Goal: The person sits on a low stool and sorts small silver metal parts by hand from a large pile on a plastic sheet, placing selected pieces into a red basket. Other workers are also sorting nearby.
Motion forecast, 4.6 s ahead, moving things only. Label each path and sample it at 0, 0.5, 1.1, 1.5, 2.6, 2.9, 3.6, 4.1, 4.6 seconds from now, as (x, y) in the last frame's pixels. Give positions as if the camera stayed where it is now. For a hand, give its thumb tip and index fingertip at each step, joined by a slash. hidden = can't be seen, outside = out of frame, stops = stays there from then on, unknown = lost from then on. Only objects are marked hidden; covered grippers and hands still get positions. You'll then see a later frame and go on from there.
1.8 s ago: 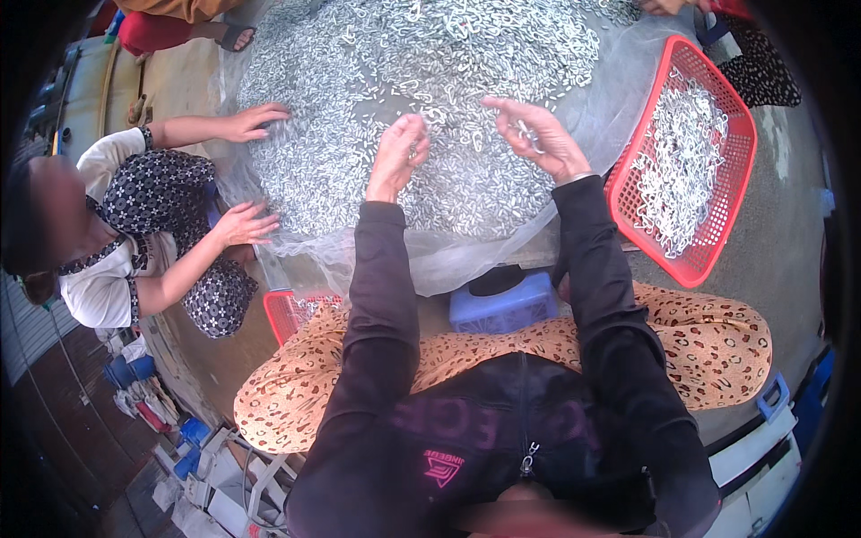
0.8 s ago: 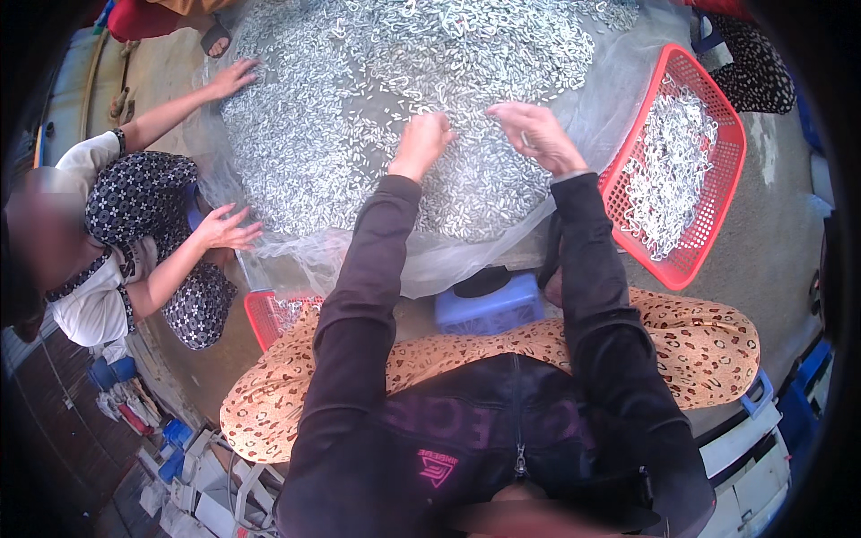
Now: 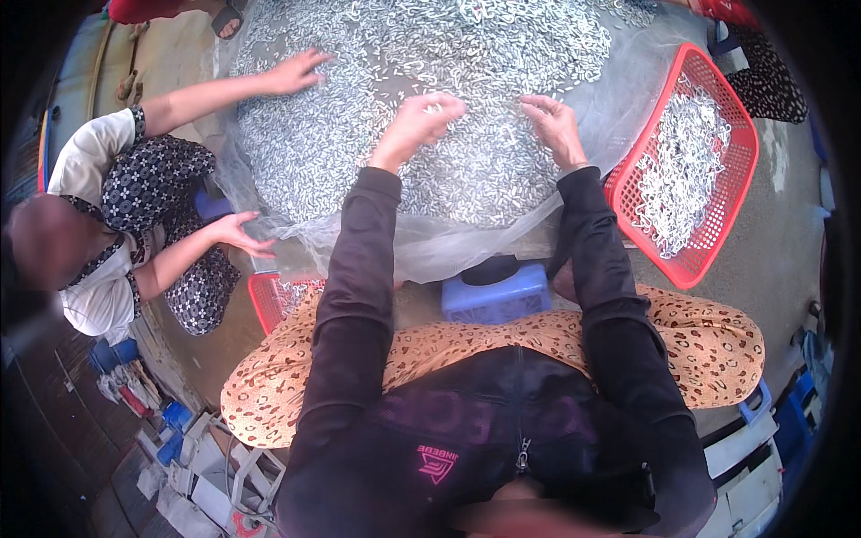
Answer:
bunch of silver metal hooks: (543, 124) (526, 125) (534, 129) (556, 123) hidden hidden hidden hidden hidden
bunch of silver metal hooks: (433, 109) (422, 106) (410, 103) hidden hidden hidden hidden hidden hidden
left hand: (454, 114)/(456, 110) (433, 136)/(423, 136) (434, 95)/(432, 96) (432, 118)/(421, 116) (457, 123)/(442, 85) (471, 190)/(486, 165) (422, 118)/(424, 127) (442, 141)/(449, 109) (441, 151)/(437, 136)
right hand: (523, 109)/(520, 107) (500, 124)/(508, 122) (527, 111)/(513, 101) (559, 99)/(540, 87) (687, 181)/(706, 181) (631, 95)/(637, 73) (517, 138)/(516, 136) (525, 157)/(512, 142) (503, 130)/(498, 133)

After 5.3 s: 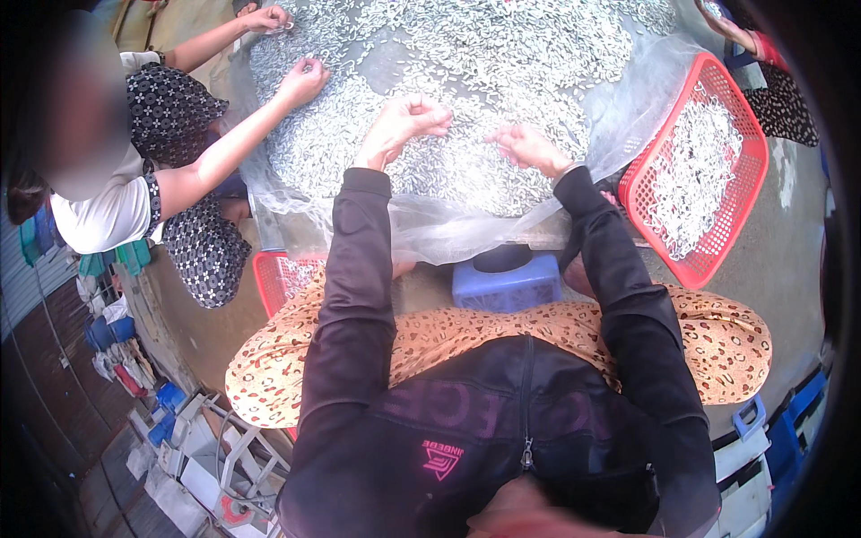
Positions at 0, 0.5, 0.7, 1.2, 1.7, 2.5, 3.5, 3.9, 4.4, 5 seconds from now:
bunch of silver metal hooks: hidden (528, 121) (559, 116) (536, 103) (705, 143) hidden hidden hidden hidden hidden
left hand: (446, 116)/(445, 112) (429, 122)/(422, 120) (428, 125)/(422, 120) (536, 100)/(530, 86) (557, 173)/(564, 162) (507, 122)/(510, 95) (505, 151)/(512, 140) (426, 118)/(433, 114) (494, 162)/(492, 152) (500, 166)/(496, 149)
right hand: (494, 141)/(493, 149) (508, 129)/(516, 128) (547, 95)/(543, 97) (543, 77)/(521, 80) (723, 141)/(712, 131) (534, 118)/(538, 91) (542, 131)/(547, 121) (535, 162)/(530, 136) (520, 158)/(523, 144) (528, 161)/(528, 146)

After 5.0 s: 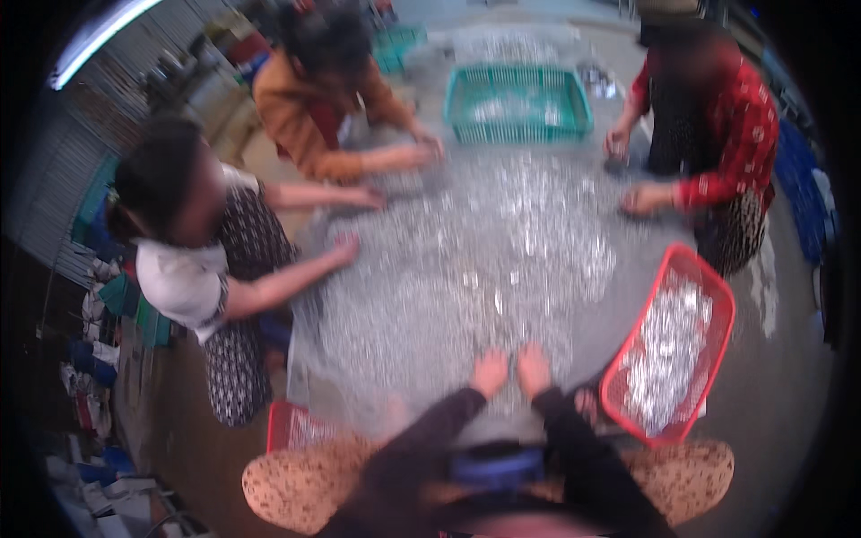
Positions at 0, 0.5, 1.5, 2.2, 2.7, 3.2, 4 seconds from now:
left hand: (500, 366)/(498, 351) (481, 326)/(480, 320) (490, 325)/(494, 317) (485, 311)/(491, 312) (512, 307)/(501, 307) (485, 315)/(480, 324) (499, 313)/(503, 311)
right hand: (523, 361)/(525, 348) (537, 358)/(531, 345) (522, 351)/(524, 345) (534, 318)/(532, 318) (549, 294)/(554, 293) (511, 326)/(510, 319) (515, 324)/(508, 321)

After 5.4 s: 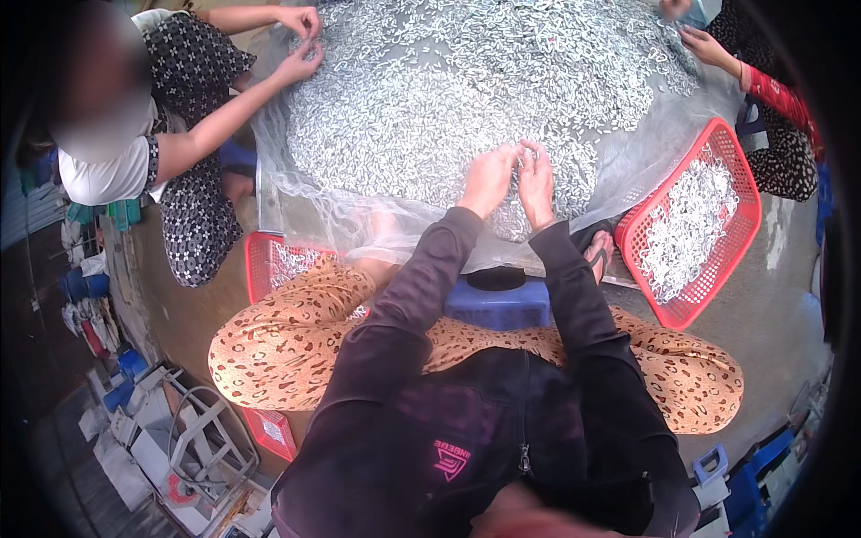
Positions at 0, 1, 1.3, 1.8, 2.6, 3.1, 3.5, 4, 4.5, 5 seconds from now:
bunch of silver metal hooks: (526, 159) (566, 155) (549, 165) (561, 162) (591, 145) hidden hidden hidden hidden hidden
left hand: (517, 146)/(515, 150) (480, 151)/(466, 150) (484, 137)/(481, 137) (487, 137)/(476, 140) (597, 117)/(593, 88) (566, 171)/(576, 153) (466, 143)/(479, 127) (514, 130)/(514, 92) (494, 131)/(493, 120) (521, 95)/(507, 74)
right hand: (526, 154)/(523, 146) (561, 160)/(554, 143) (541, 167)/(540, 155) (560, 144)/(555, 145) (618, 125)/(590, 108) (740, 193)/(748, 200) (580, 121)/(601, 109) (532, 145)/(546, 112) (527, 151)/(526, 132) (539, 102)/(532, 96)

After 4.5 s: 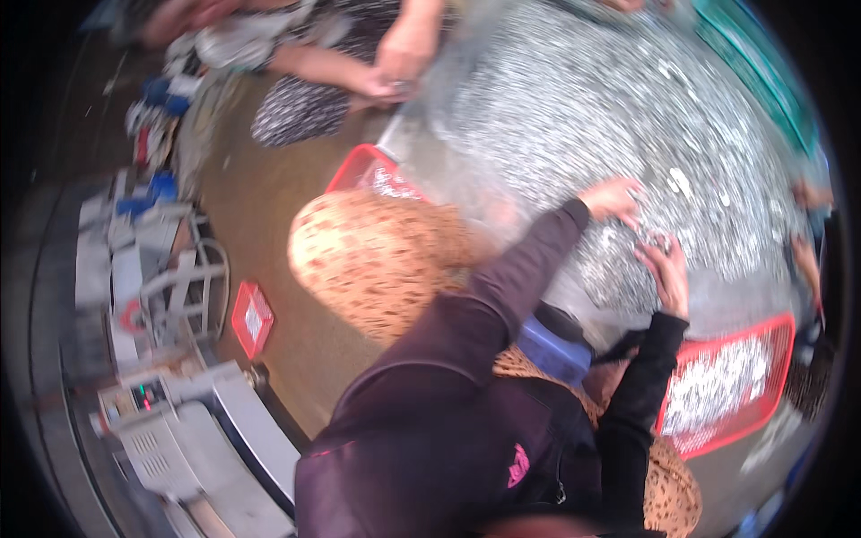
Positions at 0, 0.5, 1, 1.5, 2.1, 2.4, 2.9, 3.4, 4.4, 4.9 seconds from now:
bunch of silver metal hooks: hidden hidden hidden hidden (657, 233) (658, 267) (657, 259) (655, 250) (663, 226) (665, 244)
bunch of silver metal hooks: hidden hidden hidden hidden (594, 204) hidden hidden hidden (627, 197) (627, 192)
left hand: (641, 211)/(644, 201) (677, 198)/(677, 173) (646, 194)/(644, 184) (621, 204)/(614, 197) (602, 191)/(601, 199) (609, 237)/(600, 233) (617, 197)/(612, 184) (614, 180)/(609, 193) (651, 184)/(645, 192) (640, 170)/(628, 180)
right hand: (652, 244)/(658, 228) (683, 212)/(680, 203) (653, 198)/(647, 184) (666, 253)/(676, 240) (651, 234)/(659, 227) (661, 259)/(667, 250) (633, 232)/(643, 242) (646, 237)/(647, 240) (658, 222)/(658, 213) (658, 232)/(657, 237)

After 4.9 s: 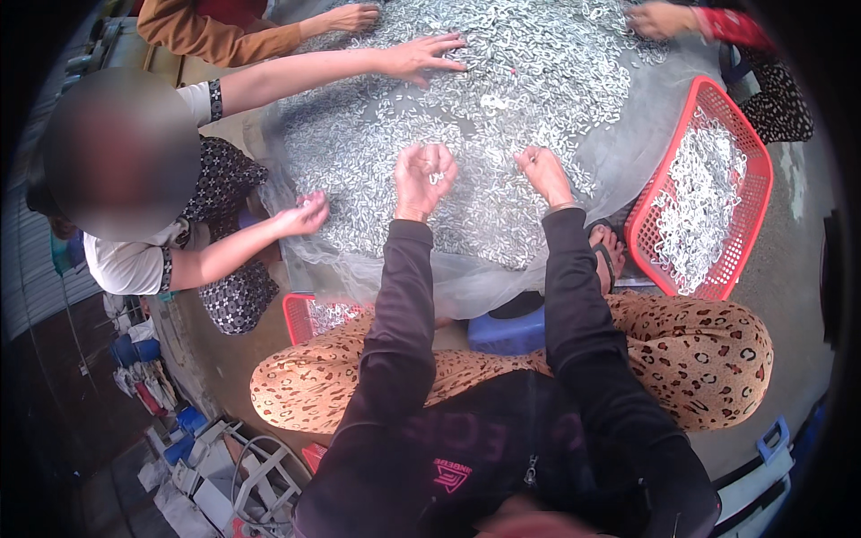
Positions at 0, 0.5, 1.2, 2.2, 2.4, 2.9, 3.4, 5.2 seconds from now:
bunch of silver metal hooks: (527, 160) (552, 173) (518, 163) (503, 171) (508, 164) (530, 161) (526, 166) (504, 177)
bunch of silver metal hooks: (435, 175) hidden hidden (434, 175) (420, 178) (434, 208) hidden hidden
left hand: (426, 149)/(428, 165) (477, 174)/(466, 170) (464, 193)/(451, 191) (453, 171)/(450, 170) (437, 163)/(444, 172) (441, 189)/(443, 183) (460, 177)/(460, 195) (466, 159)/(458, 155)
right hand: (512, 159)/(518, 162) (557, 156)/(558, 166) (495, 167)/(499, 167) (494, 172)/(500, 168) (494, 167)/(494, 163) (516, 166)/(511, 157) (513, 156)/(508, 156) (492, 175)/(499, 177)

